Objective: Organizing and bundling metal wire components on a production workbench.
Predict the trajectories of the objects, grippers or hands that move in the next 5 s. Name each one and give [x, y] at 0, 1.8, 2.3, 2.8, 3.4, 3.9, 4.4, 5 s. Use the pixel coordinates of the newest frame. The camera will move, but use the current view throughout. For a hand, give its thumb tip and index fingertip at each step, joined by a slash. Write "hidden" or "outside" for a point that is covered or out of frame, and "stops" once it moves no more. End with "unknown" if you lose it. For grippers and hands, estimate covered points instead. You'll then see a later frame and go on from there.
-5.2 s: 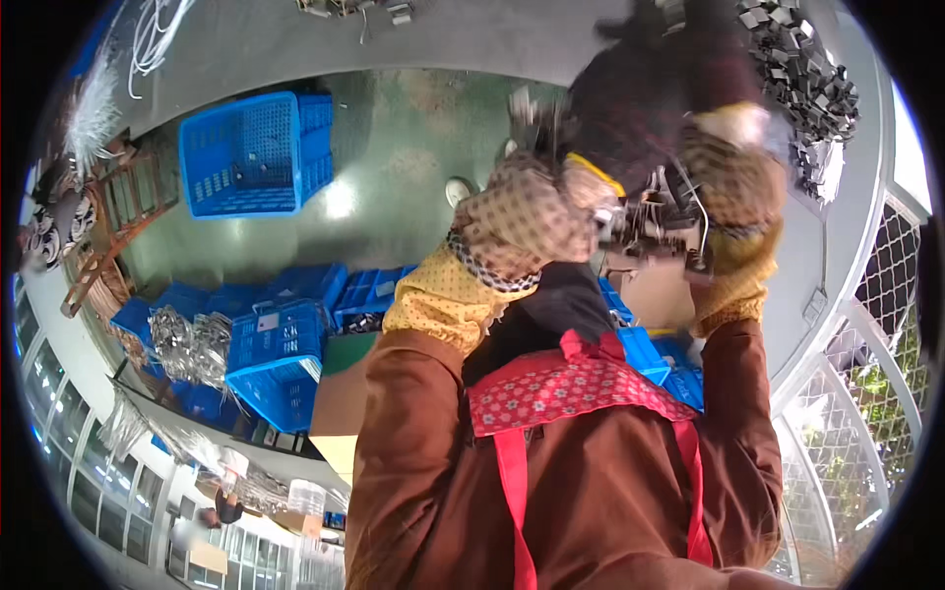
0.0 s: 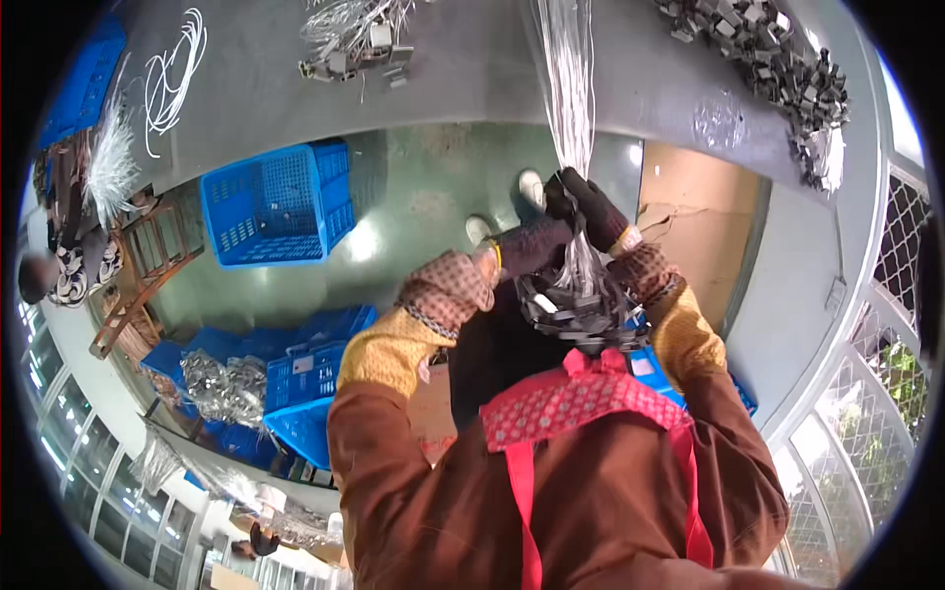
large straight bundle of white wires with metal ends: [579, 221] [673, 171] [617, 153] [601, 167] [793, 24] [767, 27] hidden hidden
tangled coiled bunch of white wires with metal ends: [354, 35] [354, 35] [354, 35] [354, 35] [354, 35] [354, 35] [354, 35] [362, 14]
left hand: [567, 249]/[570, 245] [670, 218]/[683, 169] [614, 187]/[610, 168] [596, 196]/[593, 191] [639, 49]/[643, 63] [569, 31]/[568, 36] [320, 36]/[304, 44] [344, 21]/[354, 32]
right hand: [563, 182]/[553, 199] [631, 145]/[631, 113] [587, 123]/[600, 97] [581, 130]/[574, 154] [795, 1]/[790, 5] [764, 7]/outside outside [371, 10]/outside

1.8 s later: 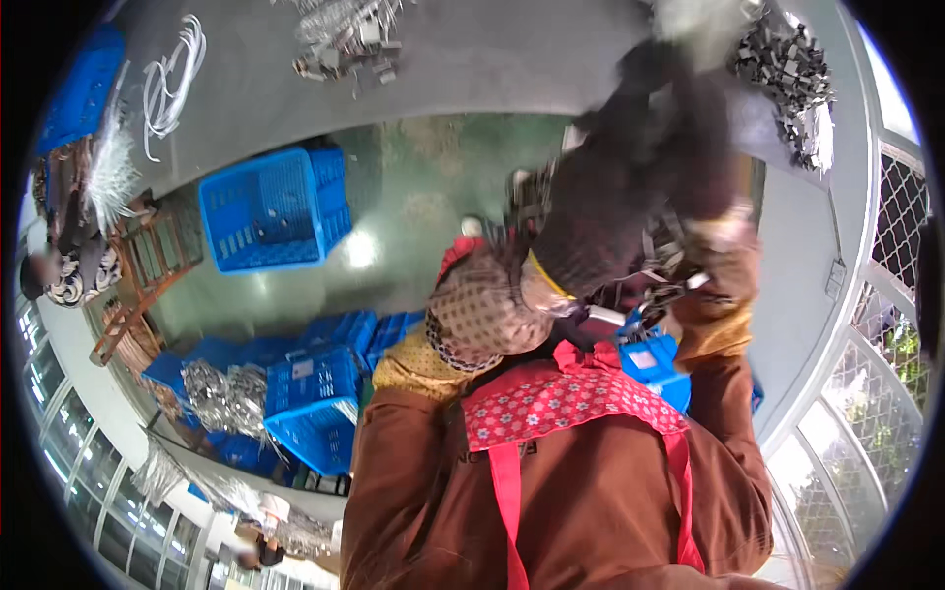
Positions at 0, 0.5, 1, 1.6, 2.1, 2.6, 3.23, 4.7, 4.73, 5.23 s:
large straight bundle of white wires with metal ends: [672, 147] [615, 139] [600, 155] [785, 16] [761, 21] hidden hidden hidden hidden hidden
tangled coiled bunch of white wires with metal ends: [344, 35] [344, 35] [344, 35] [344, 35] [344, 35] [344, 35] [371, 10] [341, 0] stops
left hand: [671, 192]/[682, 145] [614, 173]/[609, 155] [596, 184]/[592, 180] [635, 40]/[639, 54] [567, 22]/[566, 28] [323, 29]/[307, 36] [347, 14]/[356, 25] outside outside outside
right hand: [631, 123]/[629, 94] [586, 110]/[598, 84] [580, 118]/[573, 142] outside [758, 1]/outside outside [375, 1]/outside outside outside outside

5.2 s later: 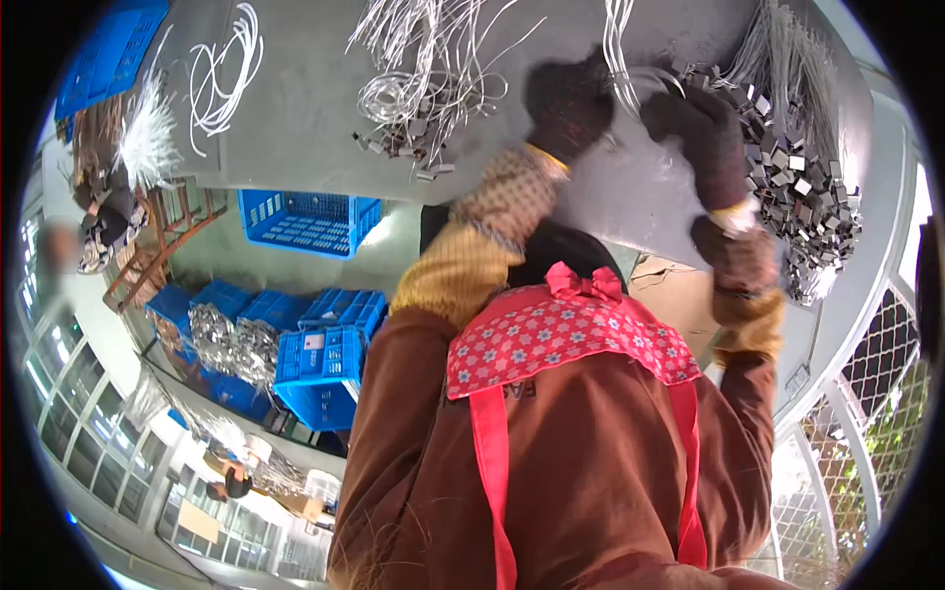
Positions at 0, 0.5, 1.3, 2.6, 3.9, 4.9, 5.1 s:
tangled coiled bunch of white wires with metal ends: [413, 97] [413, 97] [413, 97] [413, 97] [430, 111] [443, 105] [435, 106]
small bunch of white wires with metal ends: [623, 86] [608, 72] [636, 88] [583, 50] stops
left hand: [605, 95]/[603, 70] [558, 97]/[542, 93] [648, 151]/[640, 164] [467, 161]/[445, 152] [416, 106]/[409, 95] [414, 86]/[424, 95] [407, 90]/[410, 98]
right hand: [661, 104]/[652, 106] [696, 119]/[679, 89] outside [482, 84]/[503, 86] [513, 93]/[512, 90] [472, 138]/[493, 113] [493, 128]/[502, 115]

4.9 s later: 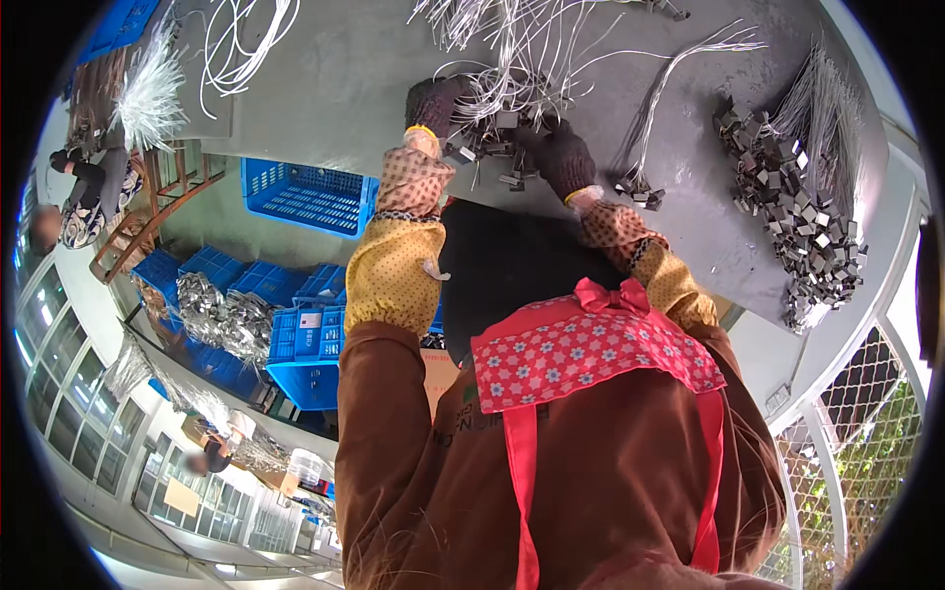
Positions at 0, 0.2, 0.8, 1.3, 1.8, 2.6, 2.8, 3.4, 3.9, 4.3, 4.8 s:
tangled coiled bunch of white wires with metal ends: [499, 100] [488, 99] [484, 103] [490, 107] [513, 103] [508, 112] [513, 113] [514, 113] [495, 105] [495, 82] [488, 84]
thin bunch of white wires with metal ends: hidden hidden hidden hidden hidden hidden hidden hidden [560, 112] [599, 81] [583, 60]
left hand: [469, 74]/[476, 85] [458, 76]/[457, 84] [449, 76]/[463, 89] [462, 72]/[479, 83] [484, 69]/[504, 81] [476, 107]/[494, 89] [489, 106]/[502, 93] [489, 102]/[497, 96] [468, 95]/[479, 88] [464, 60]/[474, 67] [458, 61]/[463, 64]
right hand: [524, 140]/[546, 116] [547, 133]/[554, 119] [555, 145]/[573, 125] [505, 115]/[522, 97] [544, 111]/[549, 98] [520, 128]/[526, 111] [519, 127]/[521, 110] [564, 121]/[606, 97] [591, 114]/[587, 107] [648, 69]/[627, 80] [637, 52]/[621, 37]

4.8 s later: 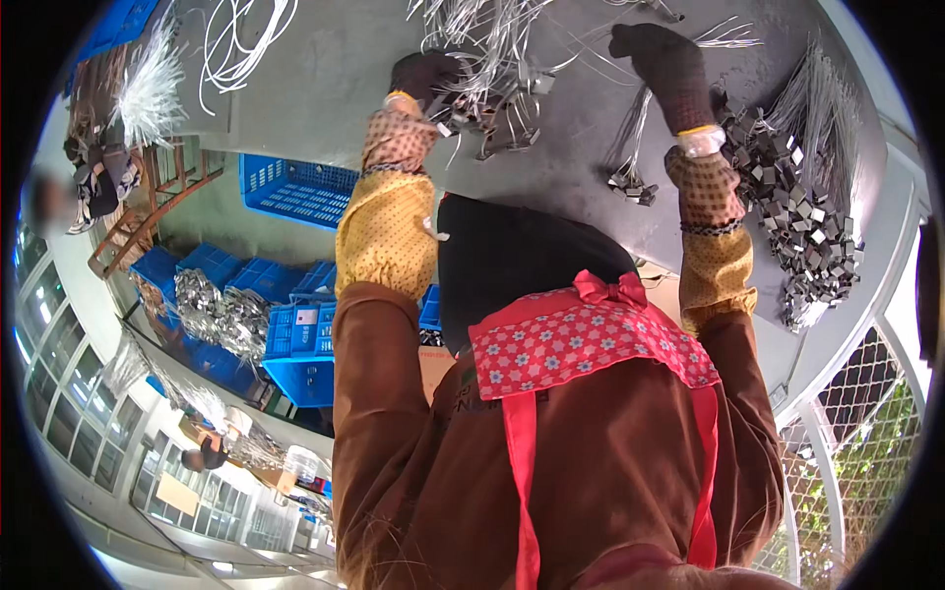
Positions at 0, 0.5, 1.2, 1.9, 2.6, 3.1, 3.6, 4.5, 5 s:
tangled coiled bunch of white wires with metal ends: [484, 81] [479, 78] [457, 78] [466, 78] [501, 70] [432, 94] [471, 81] [471, 81] [510, 89]
thin bunch of white wires with metal ends: [576, 56] [578, 57] [558, 50] [549, 81] [688, 97] [655, 121] [629, 69] [680, 93] [680, 93]
left hand: [455, 58]/[460, 61] [453, 59]/[457, 59] [553, 104]/[502, 66] [542, 101]/[521, 78] [678, 90]/[670, 29] [462, 154]/[465, 127] [627, 128]/[620, 126] [472, 105]/[458, 105] [479, 87]/[439, 87]
right hand: [629, 47]/[613, 33] [635, 55]/[633, 47] [581, 68]/[602, 69] [581, 69]/[598, 71] [769, 107]/[762, 109] [800, 194]/[791, 190] [665, 125]/[658, 105] [637, 131]/[646, 115] [554, 100]/[569, 92]

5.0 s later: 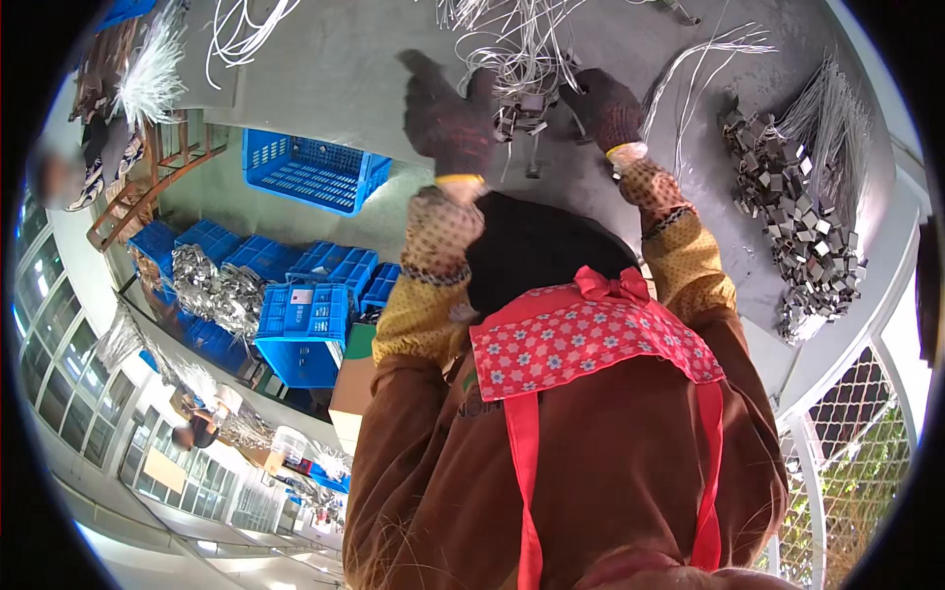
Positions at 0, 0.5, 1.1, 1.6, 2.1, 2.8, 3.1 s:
tangled coiled bunch of white wires with metal ends: [520, 74] [515, 73] [489, 68] [507, 69] [498, 59] [494, 64] [491, 63]
few loose white wires with metal ends: hidden [594, 82] [581, 85] [588, 84] [612, 82] [639, 83] [640, 87]
left hand: [488, 69]/[447, 68] [488, 62]/[487, 58] [465, 57]/[452, 56] [484, 59]/[426, 30] [516, 90]/[525, 54] [565, 82]/[548, 50] [581, 78]/[575, 42]
right hand: [563, 89]/[579, 83] [590, 92]/[604, 84] [590, 100]/[605, 97] [589, 102]/[601, 83] [626, 104]/[614, 94] [623, 111]/[608, 99] [618, 89]/[612, 84]

